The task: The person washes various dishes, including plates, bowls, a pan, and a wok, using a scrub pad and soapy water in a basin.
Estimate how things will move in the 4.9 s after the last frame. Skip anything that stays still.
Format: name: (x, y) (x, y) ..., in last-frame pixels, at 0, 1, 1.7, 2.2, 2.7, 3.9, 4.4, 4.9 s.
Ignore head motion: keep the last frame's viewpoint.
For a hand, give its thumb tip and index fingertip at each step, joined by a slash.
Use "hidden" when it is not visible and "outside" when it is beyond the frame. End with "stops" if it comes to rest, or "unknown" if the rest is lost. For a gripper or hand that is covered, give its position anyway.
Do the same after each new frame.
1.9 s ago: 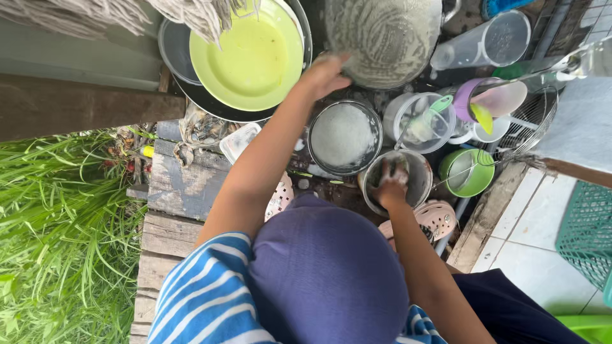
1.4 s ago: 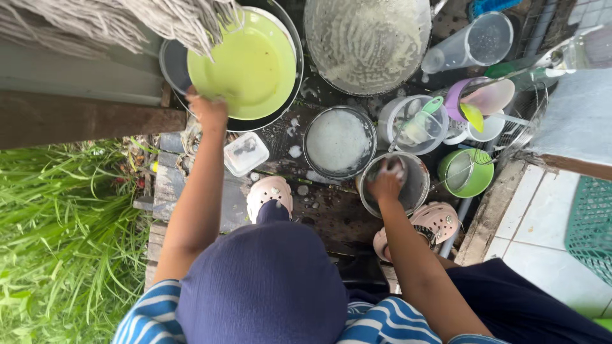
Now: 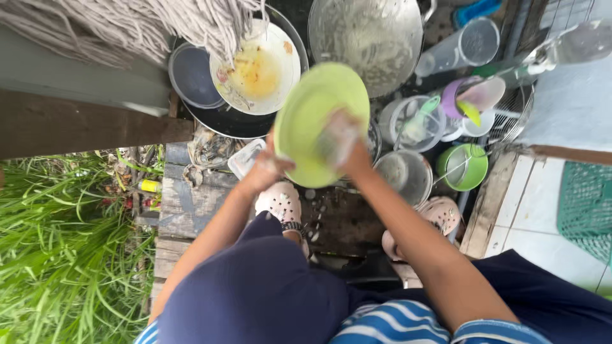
lime green plate: (320, 124) (399, 117) (411, 147) (413, 168) (405, 174) (366, 156) (359, 154) (384, 90)
soapy green scrub pad: (332, 143) (374, 110) (447, 119) (433, 128) (426, 145) (435, 181) (403, 150) (392, 160)
left hand: (292, 166)/(283, 119) (355, 127)/(371, 82) (376, 178)/(371, 138) (378, 197)/(373, 154) (363, 187)/(360, 153) (308, 140)/(320, 140) (327, 144)/(331, 161) (368, 106)/(362, 105)
right hand: (331, 122)/(341, 92) (365, 117)/(395, 81) (434, 112)/(470, 89) (423, 120)/(456, 99) (405, 141)/(430, 124) (423, 170)/(435, 166) (395, 152)/(412, 137) (387, 161)/(396, 152)

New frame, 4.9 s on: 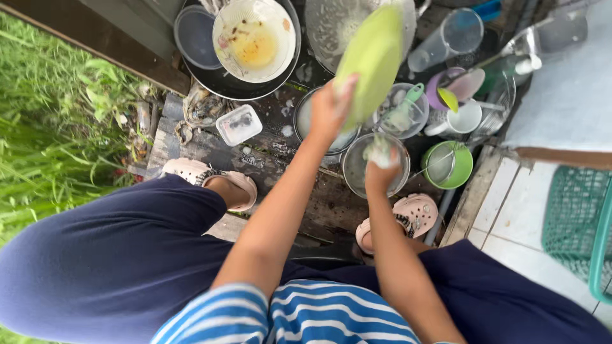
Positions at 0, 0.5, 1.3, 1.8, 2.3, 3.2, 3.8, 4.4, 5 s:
lime green plate: (369, 67) (349, 52) (367, 35) stops
clear glass plate: (253, 40) (253, 40) (250, 38) (248, 38) (249, 45) (247, 49) (249, 53) (252, 50) (253, 49)
left hand: (354, 81)/(350, 84) (343, 88)/(359, 67) (236, 57)/(222, 68) (267, 64)/(260, 54) (267, 79)/(266, 74) (247, 77)/(241, 73) (221, 60)/(206, 44) (245, 71)/(231, 75) (255, 65)/(223, 60)
right hand: (375, 151)/(385, 144) (352, 169)/(361, 146) (355, 168)/(372, 143) (358, 170)/(372, 143) (357, 174)/(369, 144) (354, 169)/(371, 143) (358, 172)/(375, 145) (357, 170)/(373, 144) (353, 161)/(369, 143)

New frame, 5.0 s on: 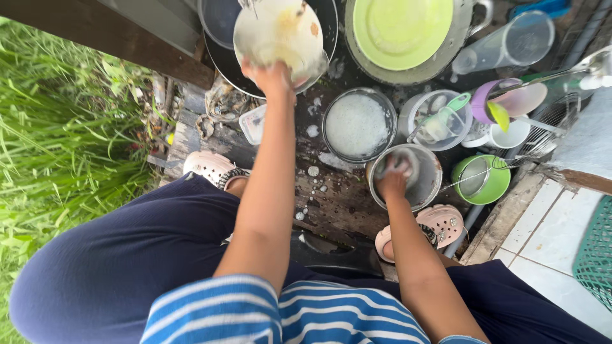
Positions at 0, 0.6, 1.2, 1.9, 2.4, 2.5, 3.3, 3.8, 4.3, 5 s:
soapy green scrub pad: (398, 165) (403, 129) (419, 150) (427, 156) (376, 183) (398, 164) (412, 161) (374, 170) (425, 182) (387, 148)
clear glass plate: (281, 46) (410, 173) (383, 159) (394, 172) (389, 169) (383, 171) (391, 164) (376, 155) (373, 145) (378, 174)
left hand: (281, 62)/(248, 53) (376, 175)/(375, 139) (355, 168)/(360, 135) (364, 175)/(376, 139) (357, 161)/(367, 139) (355, 164)/(362, 145) (362, 156)/(366, 140) (349, 130)/(353, 126) (337, 126)/(342, 132) (372, 153)/(369, 161)
right hand: (373, 169)/(392, 151) (380, 131)/(397, 120) (393, 155)/(402, 132) (407, 157)/(418, 141) (377, 175)/(378, 161) (387, 157)/(389, 140) (383, 172)/(398, 145) (365, 196)/(366, 173) (412, 168)/(417, 159) (377, 143)/(396, 135)

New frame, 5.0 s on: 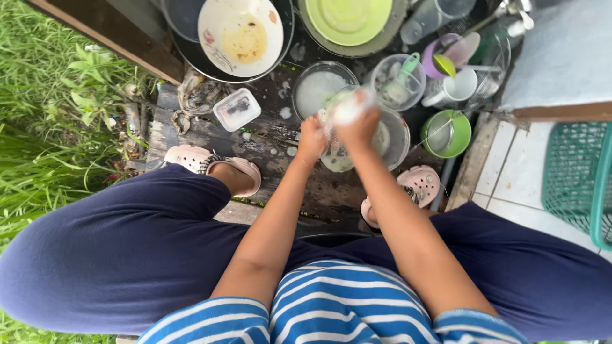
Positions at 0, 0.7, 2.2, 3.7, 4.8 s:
soapy green scrub pad: (348, 106) (354, 124) (368, 105) (373, 131) (366, 85)
clear glass plate: (346, 134) (346, 136) (358, 122) (353, 1) (353, 1)
white floral bowl: (240, 35) (240, 35) (240, 35) (235, 22) (357, 105)
left hand: (336, 115)/(336, 125) (339, 111)/(337, 115) (336, 122)/(336, 103) (213, 56)/(200, 57) (334, 123)/(322, 101)
right hand: (338, 104)/(353, 92) (340, 124)/(349, 115) (349, 113)/(372, 84) (355, 148)/(363, 142) (360, 89)/(381, 66)

